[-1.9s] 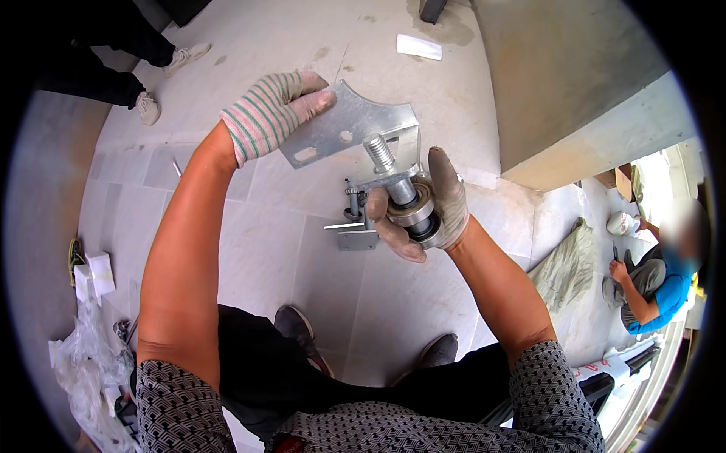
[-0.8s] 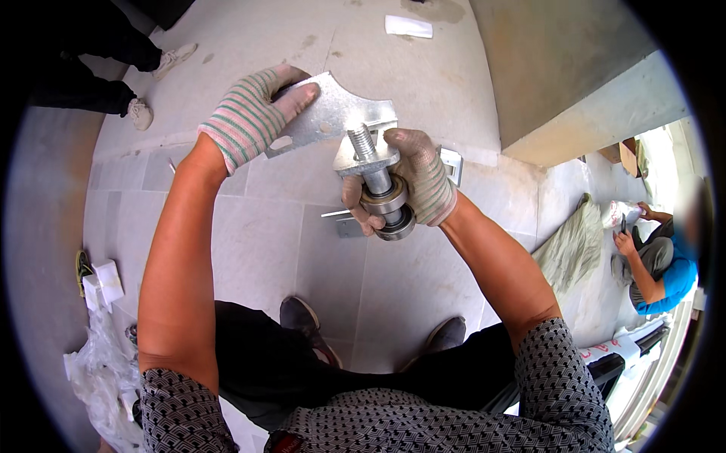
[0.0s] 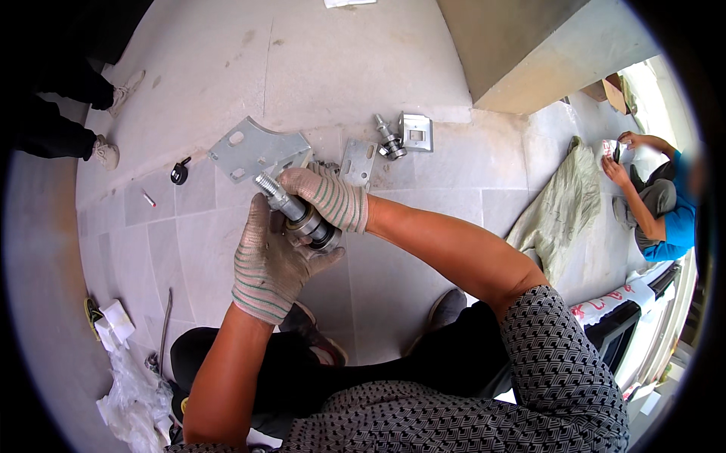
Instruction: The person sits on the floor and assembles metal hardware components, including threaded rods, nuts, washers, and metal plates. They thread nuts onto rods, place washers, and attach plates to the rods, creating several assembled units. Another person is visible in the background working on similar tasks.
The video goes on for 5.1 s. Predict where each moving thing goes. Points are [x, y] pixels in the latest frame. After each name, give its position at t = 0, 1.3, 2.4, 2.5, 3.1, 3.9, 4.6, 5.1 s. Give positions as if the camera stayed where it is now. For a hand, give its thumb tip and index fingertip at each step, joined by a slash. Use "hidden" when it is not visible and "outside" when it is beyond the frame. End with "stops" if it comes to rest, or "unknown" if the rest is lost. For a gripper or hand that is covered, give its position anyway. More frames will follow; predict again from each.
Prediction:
slotted metal angle bracket: [270, 153] [247, 157] [242, 165] [240, 163] [271, 145] [286, 115] [303, 110] [314, 116]
threaded shaft with roller bearings: [299, 215] [267, 212] [263, 225] [265, 223] [287, 216] [311, 224] [323, 229] [330, 235]
shiny flange nut: hidden hidden hidden hidden [353, 133] [303, 171] [313, 181] [322, 179]
left hand: [250, 193]/[307, 191] [235, 200]/[265, 188] [237, 205]/[265, 206] [235, 204]/[262, 207] [268, 199]/[284, 186] [298, 197]/[311, 184] [317, 196]/[327, 185] [321, 196]/[337, 188]
right hand: [281, 173]/[276, 202] [270, 172]/[269, 177] [381, 170]/[377, 166] [378, 169]/[374, 164] [360, 120]/[342, 120] [296, 152]/[295, 158] [327, 193]/[292, 175] [318, 200]/[326, 167]

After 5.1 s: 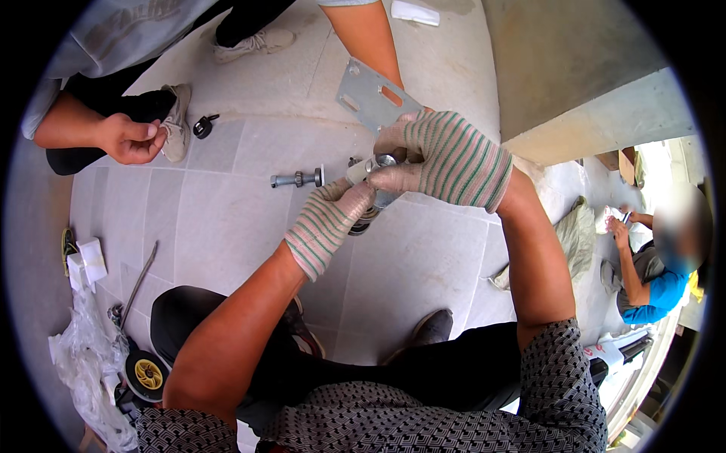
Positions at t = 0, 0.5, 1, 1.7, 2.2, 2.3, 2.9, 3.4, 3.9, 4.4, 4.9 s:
slotted metal angle bracket: [381, 106] [385, 106] [382, 103] [389, 109] [394, 112] [395, 111] [393, 109] [394, 104] [389, 102] [396, 95] [383, 85]
threaded shaft with roller bearings: [362, 221] [366, 220] [367, 215] [369, 221] [373, 224] [372, 226] [371, 224] [373, 221] [373, 219] [381, 216] [382, 215]
shiny flange nut: [383, 162] [388, 170] [381, 170] [389, 167] [396, 161] [396, 162] [393, 167] [391, 171] [390, 174] [397, 158] [399, 154]
left hand: [367, 181]/[379, 179] [372, 185]/[381, 181] [369, 180]/[380, 186] [375, 186]/[383, 194] [379, 188]/[389, 192] [378, 187]/[386, 194] [374, 185]/[384, 192] [376, 184]/[385, 189] [375, 183]/[386, 187] [380, 175]/[397, 176] [381, 182]/[394, 177]
right hand: [377, 179]/[387, 154] [391, 174]/[387, 155] [380, 180]/[369, 161] [394, 186]/[378, 157] [372, 180]/[409, 166] [369, 175]/[408, 167] [384, 178]/[405, 163] [373, 170]/[411, 160] [391, 160]/[401, 146] [400, 160]/[399, 133] [394, 172]/[405, 149]

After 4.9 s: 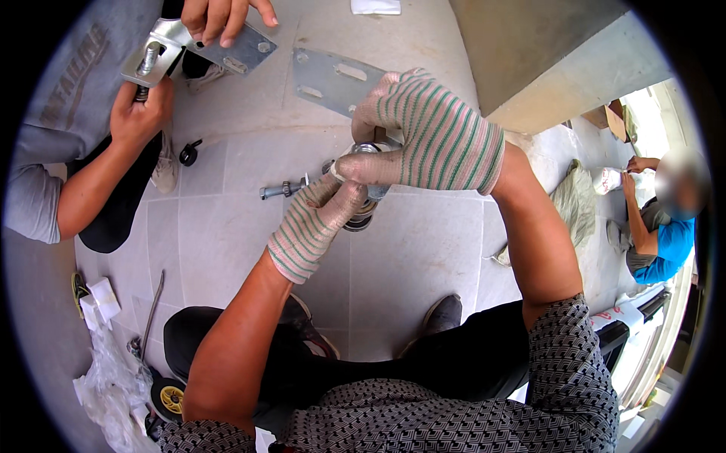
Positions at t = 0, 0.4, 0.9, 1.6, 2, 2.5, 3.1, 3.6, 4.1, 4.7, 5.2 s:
slotted metal angle bracket: [340, 86] [324, 71] [340, 67] [452, 110] [445, 102] [406, 91] [397, 97] [373, 104] [333, 119] [326, 119] [312, 120]
threaded shaft with roller bearings: [362, 213] [363, 213] [370, 223] [377, 223] [372, 221] [369, 220] [369, 217] [369, 221] [355, 210] stops
shiny flange nut: [364, 151] [370, 159] [378, 172] [370, 176] [370, 173] [370, 175] [369, 175] [365, 168] [377, 177] [384, 178] [384, 175]
left hand: [353, 181]/[369, 173] [355, 183]/[369, 173] [365, 193]/[379, 182] [350, 190]/[374, 180] [353, 194]/[374, 181] [354, 198]/[370, 183] [350, 191]/[370, 182] [361, 199]/[377, 194] [389, 206]/[390, 204] [393, 212]/[386, 204] [397, 212]/[388, 200]
right hand: [362, 170]/[370, 145] [354, 151]/[372, 135] [356, 142]/[361, 131] [358, 150]/[360, 132] [361, 148]/[360, 130] [358, 146]/[354, 127] [368, 157]/[361, 136] [375, 166]/[361, 148] [396, 152]/[381, 151] [432, 137]/[397, 152] [429, 127]/[362, 132]

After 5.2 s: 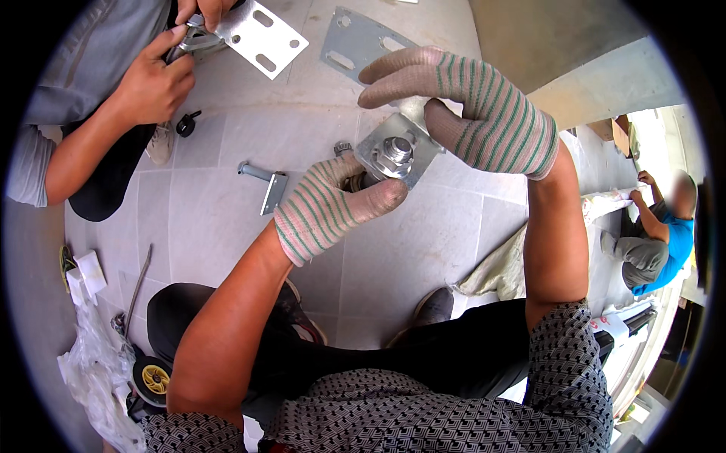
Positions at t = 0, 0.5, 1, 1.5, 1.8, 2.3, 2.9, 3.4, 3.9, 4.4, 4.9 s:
slotted metal angle bracket: [365, 50] [392, 85] [407, 85] [413, 137] [416, 159] [421, 178] stops
threaded shaft with roller bearings: [361, 182] [365, 183] [376, 181] [413, 189] [413, 212] [429, 231] [435, 228] stops
shiny flange nut: [395, 154] [394, 159] [401, 162] [418, 179] [424, 198] [439, 213] hidden hidden hidden hidden [458, 200]
square plate with threaded rod and bearing: hidden hidden hidden [348, 185] [348, 185] [348, 185] [348, 185] [343, 188] [351, 170] [358, 135] [380, 131]
large silver hex nut: hidden hidden hidden [345, 147] [345, 147] [345, 147] [345, 147] [342, 148] [353, 121] [363, 89] [391, 46]
left hand: [408, 193]/[395, 182] [409, 201]/[392, 175] [392, 198]/[380, 174] [347, 224]/[331, 200] [367, 279]/[347, 267] [367, 279]/[346, 270] [367, 272]/[347, 264] [361, 271]/[340, 263] [364, 243]/[341, 229] [353, 177]/[332, 168] [332, 124]/[333, 132]
right hand: [450, 108]/[381, 105] [395, 64]/[399, 63] [395, 71]/[402, 70] [410, 129]/[414, 130] [415, 153]/[418, 152] [424, 178]/[423, 178] [384, 162]/[402, 165] [340, 185]/[349, 194] [354, 175]/[356, 173] [357, 139]/[358, 120] [366, 121]/[364, 107]

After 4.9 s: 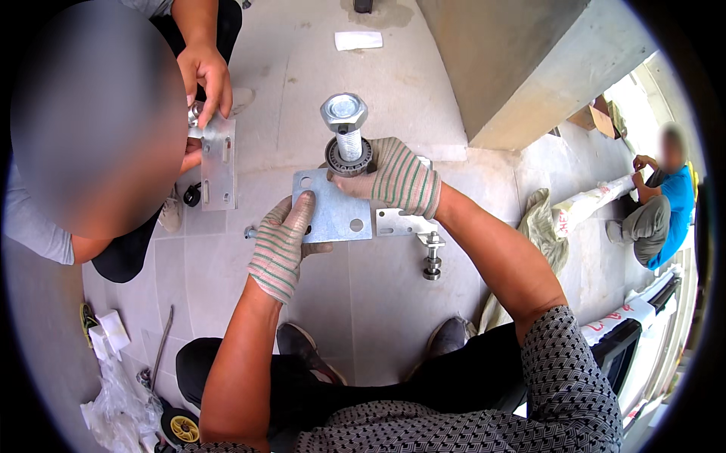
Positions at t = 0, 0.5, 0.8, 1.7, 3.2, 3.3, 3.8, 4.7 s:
square plate with threaded rod and bearing: [338, 198] [326, 194] [310, 186] [336, 199] [348, 207] [343, 205] [331, 203] [340, 202]
large silver hex nut: [344, 111] [329, 87] [299, 76] [372, 93] [372, 95] [391, 93] [385, 97] [383, 97]
left hand: [307, 192]/[313, 196] [289, 190]/[309, 194] [276, 187]/[297, 188] [307, 196]/[323, 197] [330, 210]/[343, 201] [329, 207]/[340, 202] [325, 203]/[334, 201] [328, 208]/[333, 197]
right hand: [334, 186]/[334, 170] [335, 185]/[326, 160] [342, 176]/[323, 134] [376, 109]/[343, 79] [378, 98]/[342, 74] [358, 107]/[361, 78] [370, 114]/[369, 71] [370, 117]/[364, 79]

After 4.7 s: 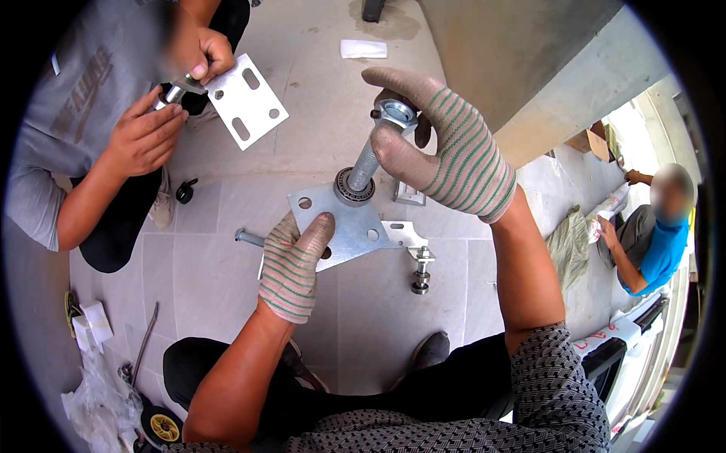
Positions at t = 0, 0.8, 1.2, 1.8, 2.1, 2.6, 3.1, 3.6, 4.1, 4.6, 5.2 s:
large silver hex nut: [395, 114] [398, 115] [398, 117] [401, 118] [400, 117] [395, 115] [414, 114] [398, 116] [406, 124] [402, 130] [397, 131]
right hand: [381, 134]/[378, 94] [371, 126]/[383, 93] [375, 135]/[384, 101] [379, 130]/[384, 106] [397, 121]/[371, 91] [383, 127]/[376, 94] [388, 115]/[395, 97] [389, 124]/[386, 103] [385, 127]/[388, 115] [375, 126]/[390, 121] [379, 132]/[391, 130]

